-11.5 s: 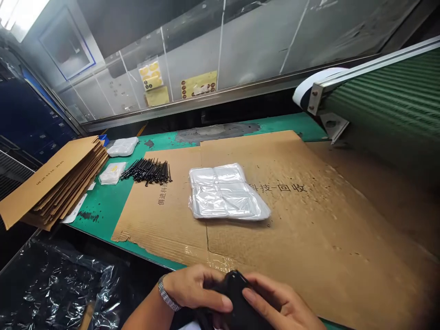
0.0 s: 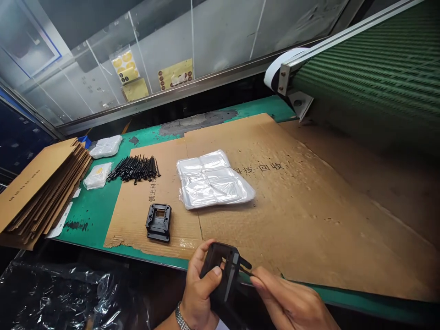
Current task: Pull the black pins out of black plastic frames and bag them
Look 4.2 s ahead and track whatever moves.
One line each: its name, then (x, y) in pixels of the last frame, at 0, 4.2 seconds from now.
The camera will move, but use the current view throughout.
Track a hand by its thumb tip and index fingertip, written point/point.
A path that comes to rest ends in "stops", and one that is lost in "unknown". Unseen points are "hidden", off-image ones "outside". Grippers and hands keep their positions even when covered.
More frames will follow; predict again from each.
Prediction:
black plastic frame: (222, 280) (213, 278)
left hand: (222, 265)/(212, 240) (222, 261)/(221, 248)

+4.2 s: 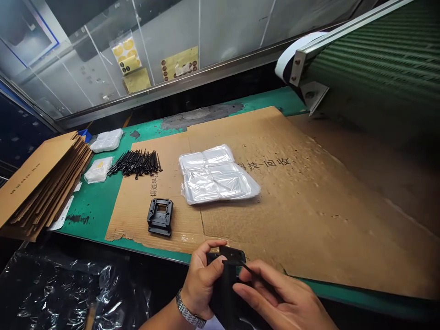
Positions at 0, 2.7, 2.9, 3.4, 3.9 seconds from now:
black plastic frame: (228, 282) (218, 278) stops
thin black rod: (258, 278) hidden hidden hidden (354, 247)
clear plastic bag: hidden (216, 181) (211, 180) (223, 221) (255, 195)
left hand: (226, 257)/(225, 243) (218, 239)/(218, 235) (202, 218)/(202, 210) (200, 199)/(207, 199) (238, 228)/(229, 224)
right hand: (236, 278)/(241, 285) (194, 185)/(199, 188) (190, 169)/(202, 178) (216, 210)/(219, 218) (225, 224)/(234, 233)

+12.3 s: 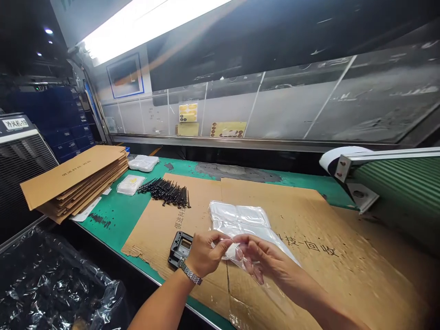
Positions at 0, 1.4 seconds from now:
clear plastic bag: (256, 273) (195, 261)
left hand: (231, 240)/(234, 245) (178, 254)/(187, 244)
right hand: (243, 239)/(234, 252) (198, 270)/(189, 265)

